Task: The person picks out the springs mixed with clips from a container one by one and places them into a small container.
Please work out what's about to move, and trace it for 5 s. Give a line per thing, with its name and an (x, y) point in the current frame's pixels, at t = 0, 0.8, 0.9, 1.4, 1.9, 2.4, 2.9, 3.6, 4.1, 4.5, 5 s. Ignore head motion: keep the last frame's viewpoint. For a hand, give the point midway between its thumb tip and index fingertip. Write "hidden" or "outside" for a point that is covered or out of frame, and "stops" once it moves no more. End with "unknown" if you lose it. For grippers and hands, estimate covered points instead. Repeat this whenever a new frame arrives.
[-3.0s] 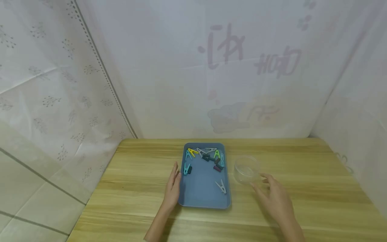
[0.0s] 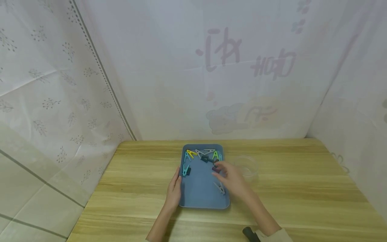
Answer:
right hand: (221, 170) (209, 168) (208, 168) (203, 165) (201, 164) (197, 167) (196, 170) (196, 173) (197, 172) (198, 171) (200, 171)

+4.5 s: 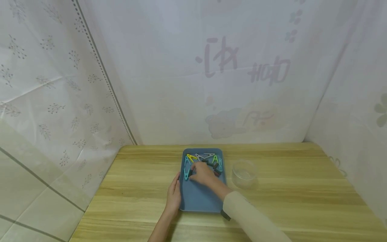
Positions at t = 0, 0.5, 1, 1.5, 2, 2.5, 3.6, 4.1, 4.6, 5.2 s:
dark green spring: (190, 173) (193, 172) (197, 170) (203, 168) (207, 168) (217, 165) (241, 164) (247, 166) (250, 169) (249, 170)
right hand: (197, 175) (200, 174) (203, 172) (209, 171) (214, 169) (224, 166) (248, 166) (254, 169) (257, 172) (257, 172)

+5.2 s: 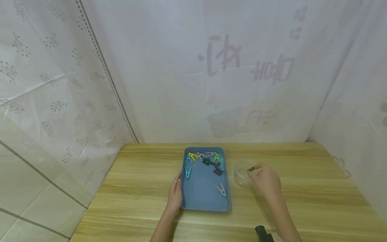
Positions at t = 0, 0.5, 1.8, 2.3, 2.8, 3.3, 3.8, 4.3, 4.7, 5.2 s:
right hand: (259, 171) (259, 170) (252, 164) (247, 162) (238, 163) (229, 165) (222, 169) (221, 171) (222, 172) (222, 174)

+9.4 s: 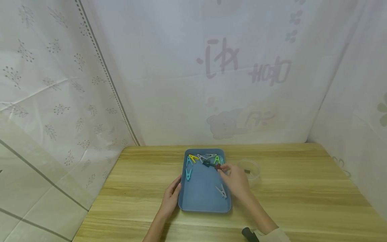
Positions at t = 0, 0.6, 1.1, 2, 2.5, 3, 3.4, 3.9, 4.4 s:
dark red spring: (219, 167) (221, 166) (224, 166) (232, 166) (234, 166) (237, 166) (240, 165) (243, 165) (245, 166)
right hand: (226, 171) (229, 169) (232, 170) (240, 169) (243, 169) (245, 168) (247, 168) (251, 169) (254, 169)

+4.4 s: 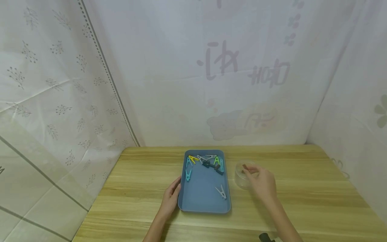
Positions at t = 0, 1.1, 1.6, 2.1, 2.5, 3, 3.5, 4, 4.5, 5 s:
right hand: (254, 170) (258, 171) (258, 171) (259, 172) (259, 171) (258, 169) (257, 167) (253, 164) (249, 162) (245, 161)

